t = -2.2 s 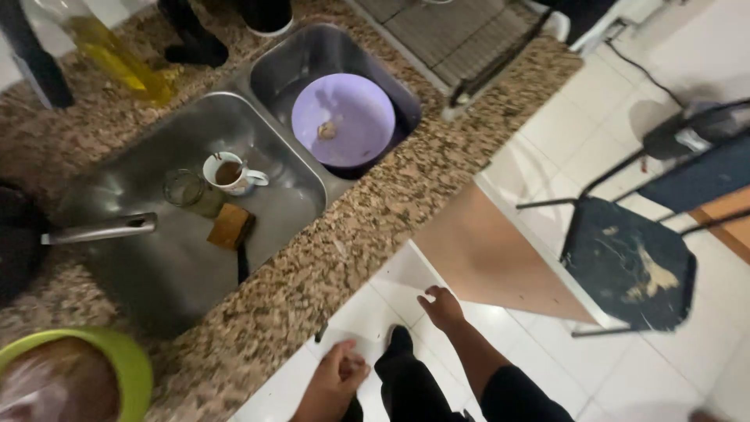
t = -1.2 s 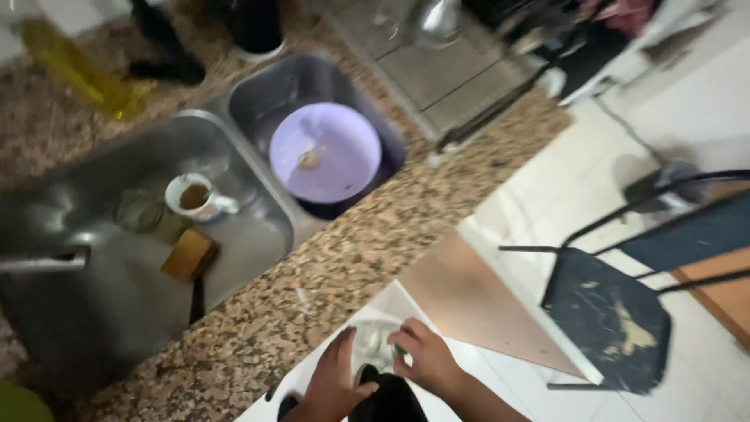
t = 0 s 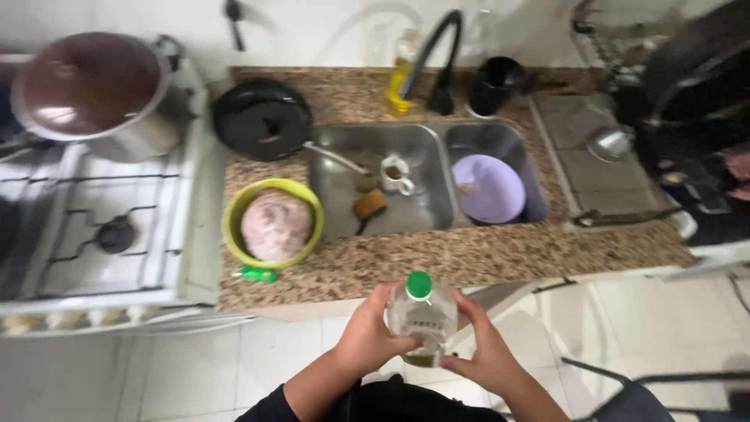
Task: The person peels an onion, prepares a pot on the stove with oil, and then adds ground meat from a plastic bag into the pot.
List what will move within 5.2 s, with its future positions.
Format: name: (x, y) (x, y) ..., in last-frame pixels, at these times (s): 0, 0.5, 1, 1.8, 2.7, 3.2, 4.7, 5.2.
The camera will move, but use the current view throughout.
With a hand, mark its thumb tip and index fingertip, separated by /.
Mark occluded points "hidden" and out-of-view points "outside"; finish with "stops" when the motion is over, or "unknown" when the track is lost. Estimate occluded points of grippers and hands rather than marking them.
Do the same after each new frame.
clear plastic oil bottle: (422, 322) (226, 353) (48, 311) outside outside outside outside outside
green bottle cap: (418, 284) (118, 351) outside outside outside outside outside outside
left hand: (419, 340)/(405, 284) (118, 371)/(89, 318) outside outside outside outside outside outside
right hand: (439, 357)/(457, 294) (232, 374)/(219, 300) (83, 325)/(17, 275) outside outside outside outside outside

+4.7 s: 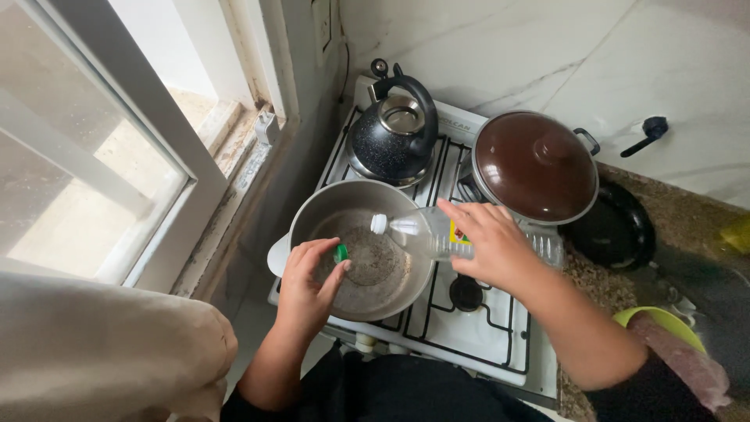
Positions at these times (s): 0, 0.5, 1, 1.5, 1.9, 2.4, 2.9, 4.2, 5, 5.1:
clear plastic oil bottle: (471, 238) (470, 271) (540, 287) (682, 239) (637, 262) (646, 270) stops
green bottle cap: (341, 252) (374, 261) (494, 270) outside (716, 234) (728, 249) (734, 243) stops
left hand: (348, 266)/(336, 244) (375, 273)/(367, 252) (464, 295)/(461, 260) (528, 309)/(517, 278) (526, 310)/(513, 283) (525, 302)/(516, 273) (548, 305)/(539, 283) (663, 379)/(657, 324) (701, 361)/(702, 352) (702, 360)/(701, 353)
right hand: (455, 260)/(439, 201) (458, 301)/(440, 238) (543, 314)/(545, 248) (668, 257)/(715, 218) (635, 276)/(672, 247) (653, 295)/(707, 260) (704, 348)/(708, 338) (711, 364)/(704, 355) (701, 359)/(698, 358) (697, 357)/(688, 359)

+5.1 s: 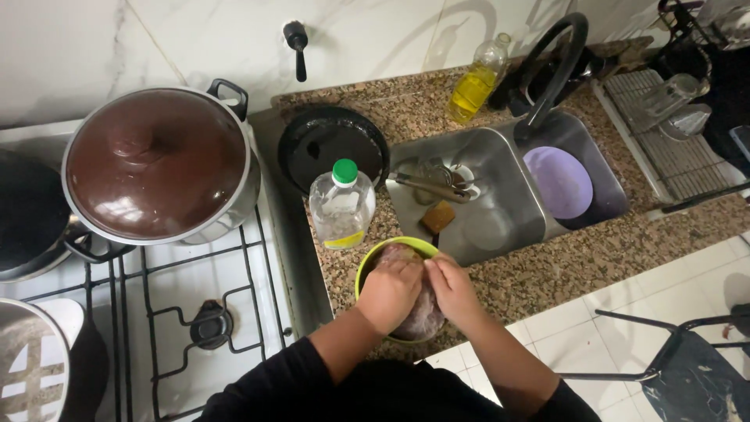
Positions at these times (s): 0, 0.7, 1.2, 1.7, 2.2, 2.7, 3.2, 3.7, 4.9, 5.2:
thin clear plastic bag: (411, 295) (411, 303) (412, 303) (413, 301) (415, 303) (414, 305) (416, 311) (416, 307) stops
left hand: (418, 278)/(418, 271) (413, 276)/(417, 269) (403, 307)/(388, 299) (410, 340)/(391, 314) (406, 326)/(399, 324) (388, 325)/(382, 311) (396, 319)/(395, 295) (397, 311)/(400, 300) (388, 331)/(384, 320) (394, 330)/(385, 312)
right hand: (429, 267)/(428, 270) (433, 292)/(449, 299) (441, 288)/(456, 297) (432, 316)/(450, 306) (424, 341)/(440, 319) (432, 335)/(444, 328) (409, 280)/(413, 271) (414, 265)/(420, 266) (430, 256)/(432, 251) (421, 264)/(420, 258)

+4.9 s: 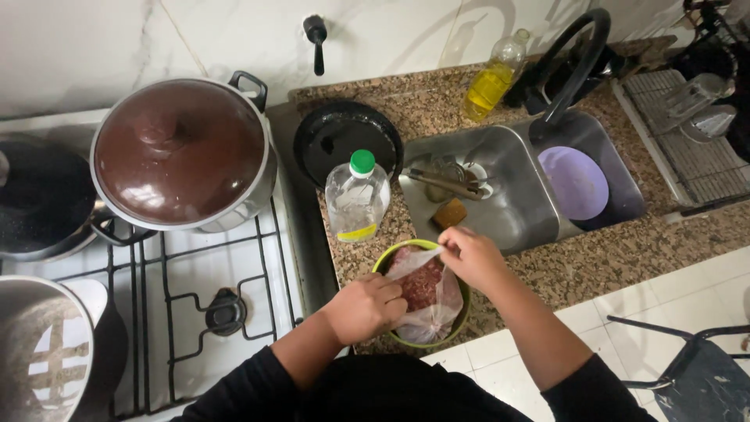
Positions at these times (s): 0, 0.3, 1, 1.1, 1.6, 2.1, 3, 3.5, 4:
thin clear plastic bag: (425, 295) (424, 296) (420, 288) (419, 289) (420, 294) (300, 346) outside outside outside
lump of ground meat: (422, 291) (422, 291) (422, 291) (422, 291) (419, 295) (303, 343) outside outside outside
left hand: (396, 321)/(393, 310) (403, 320)/(394, 302) (401, 324)/(394, 303) (401, 321)/(393, 296) (401, 339)/(385, 271) (309, 420)/(270, 278) outside outside outside
right hand: (439, 250)/(442, 244) (431, 256)/(430, 251) (429, 325)/(439, 326) (430, 314)/(440, 320) (433, 290)/(450, 307) (300, 349)/(332, 354) (39, 313)/(52, 319) outside/(28, 321) (21, 311)/(63, 315)

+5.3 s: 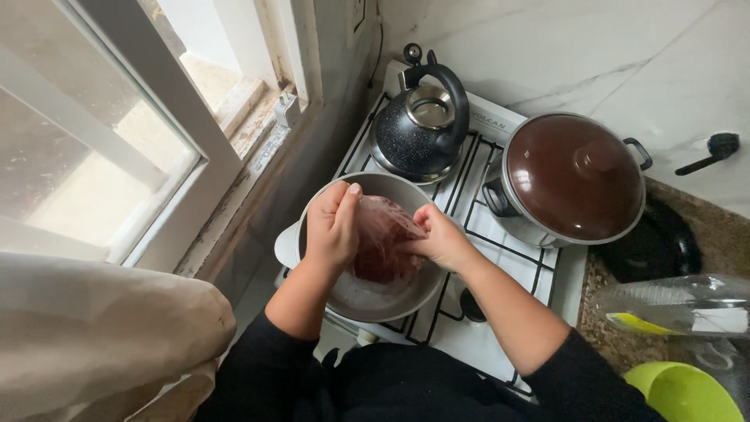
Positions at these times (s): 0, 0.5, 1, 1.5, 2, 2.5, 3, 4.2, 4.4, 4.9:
thin clear plastic bag: (382, 234) (383, 240) (388, 238) (384, 246) (381, 242) (388, 237) (389, 221) (382, 213) (371, 209) (340, 232)
lump of ground meat: (380, 247) (381, 256) (383, 256) (372, 262) (373, 254) (377, 265) (386, 263) (369, 266) (362, 265) (354, 235)
left hand: (355, 186)/(349, 212) (359, 186)/(349, 213) (379, 189)/(364, 211) (398, 215)/(381, 216) (370, 220)/(367, 215) (387, 215)/(389, 208) (398, 249)/(382, 234) (368, 182)/(382, 196) (353, 181)/(359, 179) (334, 217)/(323, 196)
right hand: (401, 246)/(413, 224) (409, 248)/(406, 236) (405, 241)/(401, 207) (398, 219)/(398, 214) (405, 215)/(404, 216) (386, 228)/(384, 213) (375, 213)/(385, 213) (414, 235)/(422, 230) (408, 223)/(412, 214) (365, 265)/(353, 240)

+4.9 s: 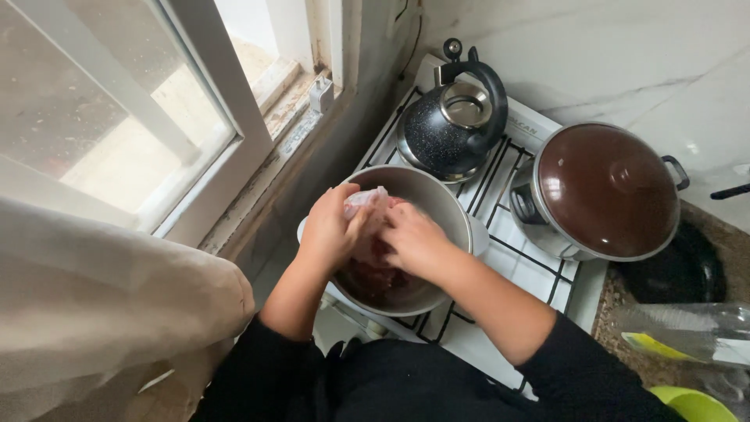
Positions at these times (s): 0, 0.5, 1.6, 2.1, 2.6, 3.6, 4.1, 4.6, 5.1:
thin clear plastic bag: (369, 225) (382, 251) (376, 253) (385, 245) (394, 222) (358, 240) (398, 237) stops
left hand: (367, 209)/(357, 187) (365, 239)/(362, 228) (364, 227)/(359, 217) (372, 226)/(365, 223) (365, 179)/(359, 184) (354, 220)/(348, 217) (375, 220)/(377, 209) (365, 204)/(365, 197) (371, 187)/(380, 182)
right hand: (390, 260)/(380, 234) (412, 257)/(411, 256) (397, 275)/(398, 264) (404, 259)/(405, 246) (433, 240)/(424, 211) (378, 251)/(370, 237) (430, 227)/(411, 214) (435, 231)/(434, 217) (437, 237)/(424, 218)

